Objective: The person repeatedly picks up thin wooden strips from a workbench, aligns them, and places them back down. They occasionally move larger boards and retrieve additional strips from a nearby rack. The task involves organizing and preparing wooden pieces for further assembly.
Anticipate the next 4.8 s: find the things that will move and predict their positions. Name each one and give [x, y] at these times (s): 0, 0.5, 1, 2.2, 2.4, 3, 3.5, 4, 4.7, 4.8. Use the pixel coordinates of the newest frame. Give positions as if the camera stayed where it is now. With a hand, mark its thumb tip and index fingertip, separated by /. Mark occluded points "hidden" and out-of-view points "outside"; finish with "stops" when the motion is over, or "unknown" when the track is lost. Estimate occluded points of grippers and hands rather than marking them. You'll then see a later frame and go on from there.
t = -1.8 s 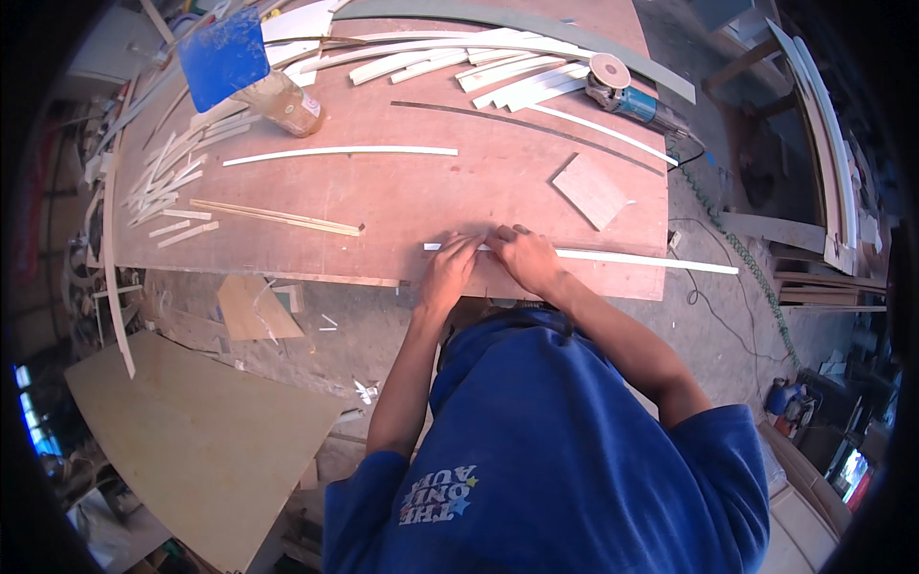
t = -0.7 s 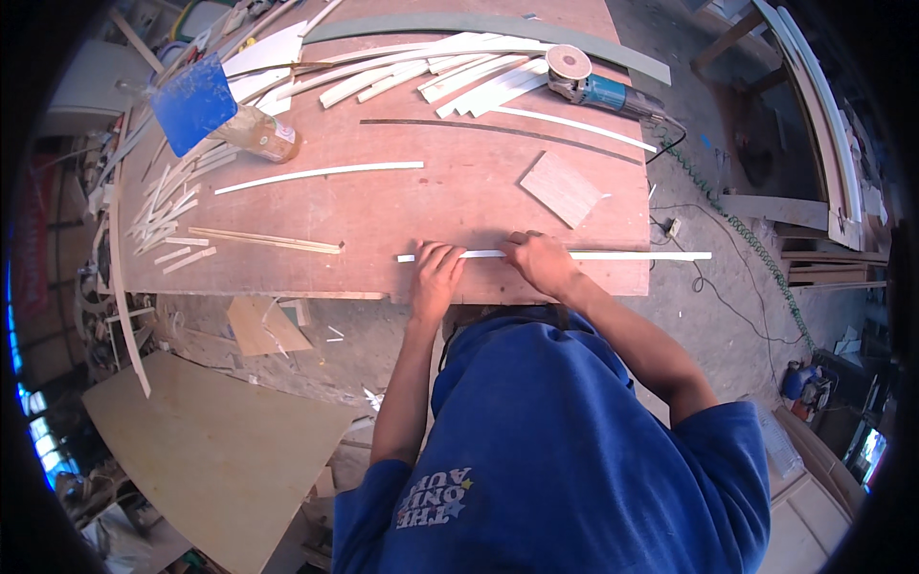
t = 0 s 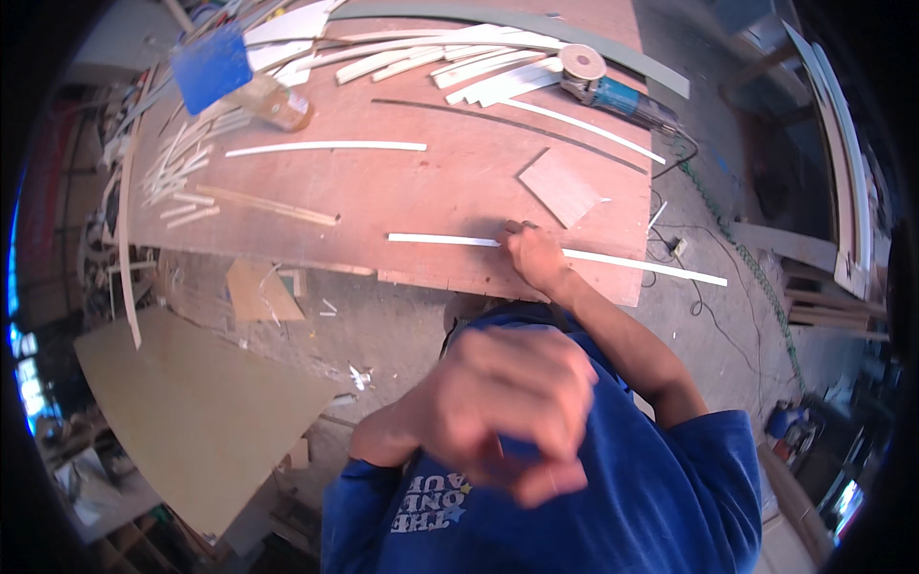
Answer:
left hand: [580, 452]/[547, 443] [699, 561]/[650, 518] [684, 411]/[662, 397] [495, 249]/[494, 242] [495, 246]/[492, 238] [511, 249]/[508, 236] [513, 250]/[510, 242] [515, 249]/[513, 239] [528, 254]/[528, 248] [528, 255]/[530, 246]
right hand: [511, 247]/[509, 245] [507, 246]/[504, 244] [507, 252]/[504, 250] [520, 240]/[514, 236] [519, 242]/[519, 236] [529, 244]/[534, 238] [530, 243]/[533, 237] [563, 253]/[563, 245] [565, 256]/[557, 247] [573, 256]/[567, 247]

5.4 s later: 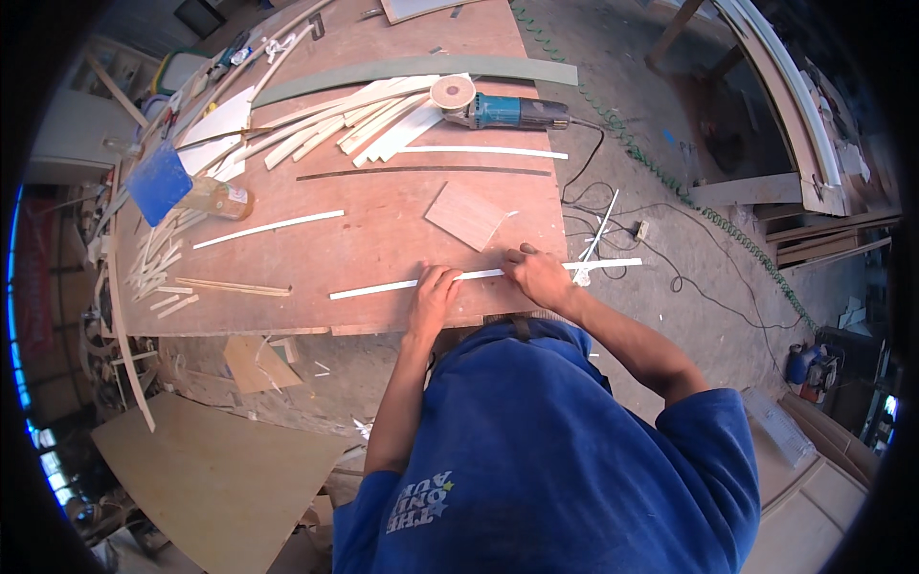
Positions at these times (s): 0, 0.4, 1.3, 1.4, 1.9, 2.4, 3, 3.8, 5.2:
white-faced wooden strip: [485, 274] [442, 274] [437, 275] [438, 274] [431, 275] [435, 274] [409, 275] [395, 278] [395, 278]
left hand: [460, 283]/[458, 273] [421, 280]/[418, 266] [442, 283]/[440, 267] [450, 282]/[447, 262] [486, 278]/[491, 265] [485, 279]/[491, 265] [482, 280]/[485, 257] [297, 447]/[286, 445] [241, 434]/[242, 430]
right hand: [512, 276]/[512, 271] [469, 278]/[469, 276] [502, 276]/[498, 267] [502, 276]/[499, 266] [543, 271]/[543, 263] [551, 272]/[550, 265] [556, 268]/[550, 255] [274, 347]/[272, 347] [319, 432]/[326, 422]

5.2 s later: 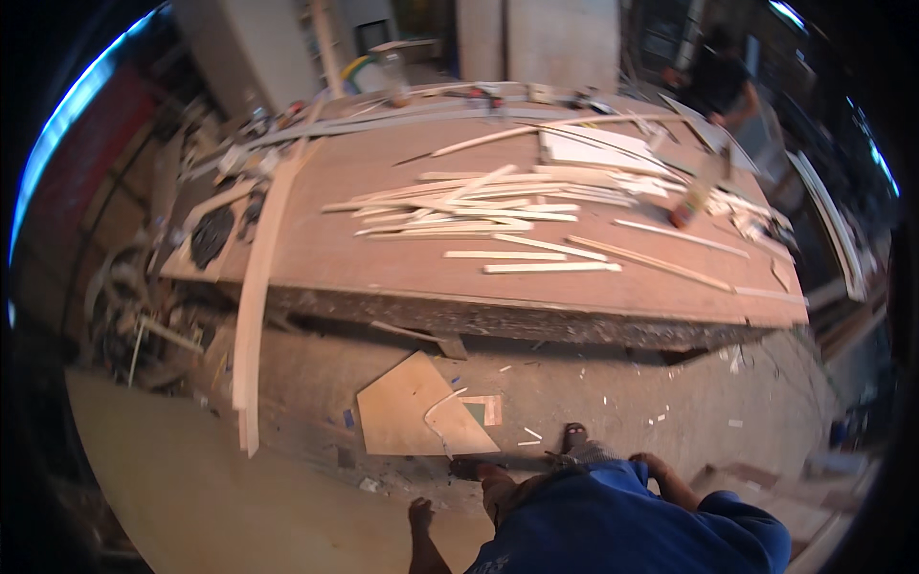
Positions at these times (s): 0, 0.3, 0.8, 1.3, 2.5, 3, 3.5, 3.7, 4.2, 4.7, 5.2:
small square wooden block: [781, 273] [781, 273] [781, 273] [781, 273] [782, 308] [766, 304] [745, 298] [739, 298] [748, 300] [783, 305] [809, 309]
left hand: [417, 497]/[409, 491] [485, 475]/[481, 474] [668, 389]/[663, 379] [745, 366]/[741, 364] [765, 329]/[760, 312] [757, 330]/[751, 314] [741, 335]/[734, 323] [732, 335]/[724, 326] [734, 326]/[727, 315] [734, 324]/[732, 302] [731, 328]/[730, 303]
right hand: [609, 471]/[610, 462] [618, 463]/[617, 457] [705, 434]/[702, 431] [768, 348]/[765, 348] [779, 324]/[766, 303] [761, 319]/[746, 298] [735, 317]/[717, 290] [730, 318]/[712, 290] [740, 319]/[721, 293] [780, 328]/[766, 307] [810, 328]/[801, 308]

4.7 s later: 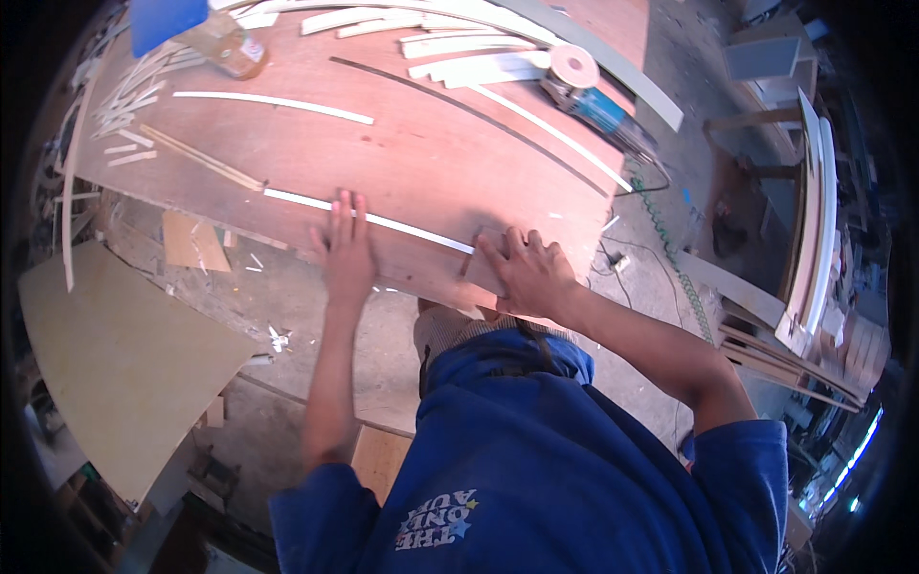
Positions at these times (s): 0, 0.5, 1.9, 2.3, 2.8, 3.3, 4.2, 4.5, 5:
white-faced wooden strip: [409, 230] [409, 230] [409, 230] [409, 230] [419, 228] [341, 189] [252, 121] stops
small square wooden block: [488, 265] [651, 319] [340, 221] [563, 291] [650, 287] [505, 193] [483, 178] stops
left hand: [358, 238]/[357, 197] [347, 243]/[352, 196] [332, 333]/[291, 309] [464, 247]/[460, 202] [459, 255]/[464, 245] [369, 228]/[384, 212] [228, 182]/[208, 171] [240, 192]/[251, 192] [247, 202]/[260, 203]
right hand: [503, 305]/[485, 238] [644, 353]/[653, 299] [351, 248]/[331, 191] [574, 326]/[570, 271] [635, 308]/[662, 264] [501, 224]/[518, 162] [273, 201]/[272, 174] [255, 206]/[263, 193] [281, 208]/[292, 207]

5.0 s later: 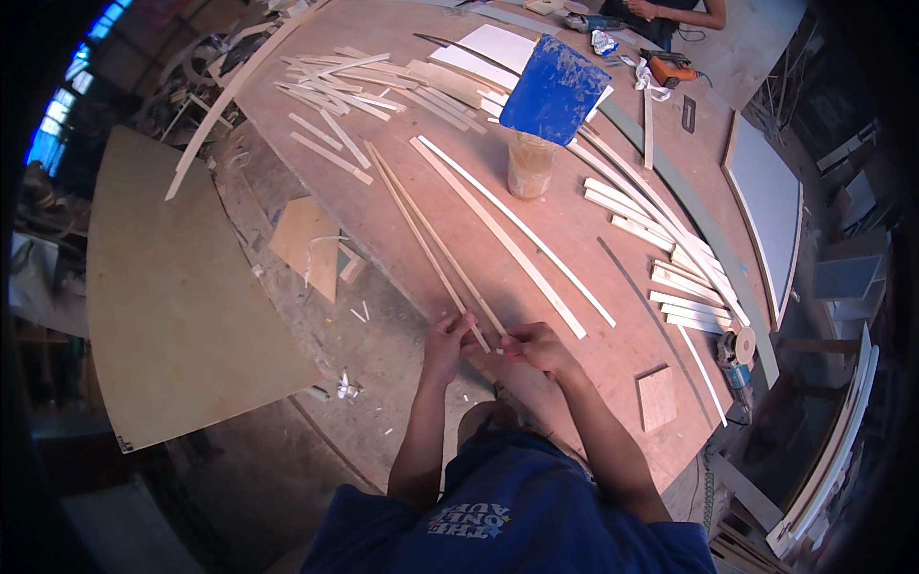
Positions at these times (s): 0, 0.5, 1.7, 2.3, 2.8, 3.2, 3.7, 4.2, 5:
thin tan wooden strip: [438, 241] [520, 330] [568, 390] [622, 437] [615, 431] stops
thin tan wooden strip: [424, 247] [405, 224] [401, 202] stops
white laminate strip with brown back: [661, 327] [661, 327] [639, 327] [661, 430] [641, 440] [624, 441] [606, 426] [616, 429] [796, 547]
left hand: [469, 314]/[475, 319] [427, 250]/[422, 258] [553, 394]/[570, 380] [623, 448]/[641, 429] [622, 424]/[623, 403] [593, 424]/[598, 405] [493, 384]/[492, 359] [496, 393]/[499, 372] [532, 436]/[536, 423]
right hand: [502, 341]/[504, 341] [615, 426]/[618, 417] [687, 398]/[690, 392] [706, 484]/[707, 480] [692, 499]/[694, 493] [693, 497]/[696, 491] [699, 495]/[704, 484] [717, 484]/[718, 471] unknown

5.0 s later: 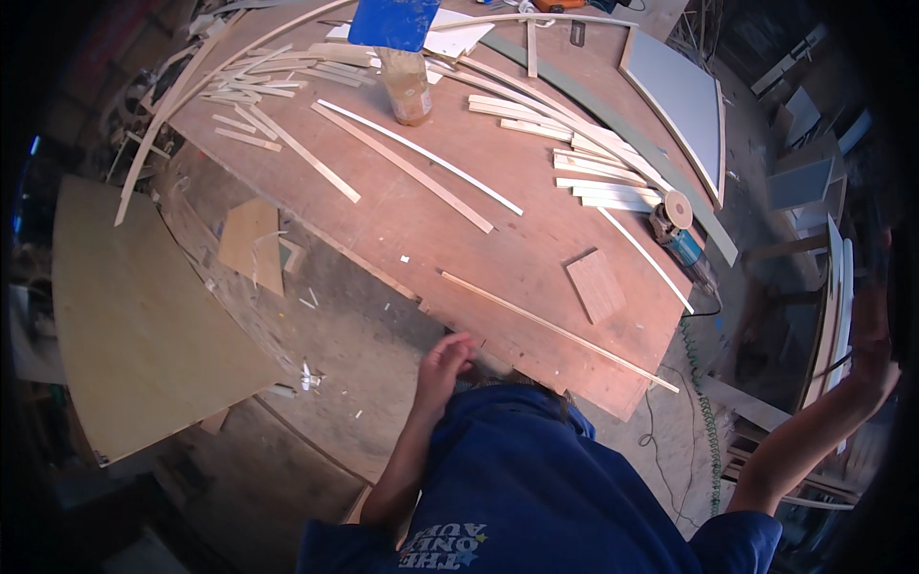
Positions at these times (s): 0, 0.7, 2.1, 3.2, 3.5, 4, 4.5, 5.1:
white laminate strip with brown back: [836, 364] [564, 332] [558, 327] [557, 328] [554, 326] [547, 320] stops
left hand: [464, 346]/[469, 335] [450, 286]/[446, 276] [448, 281]/[445, 274] [447, 282]/[444, 272] [453, 287]/[458, 271] stops

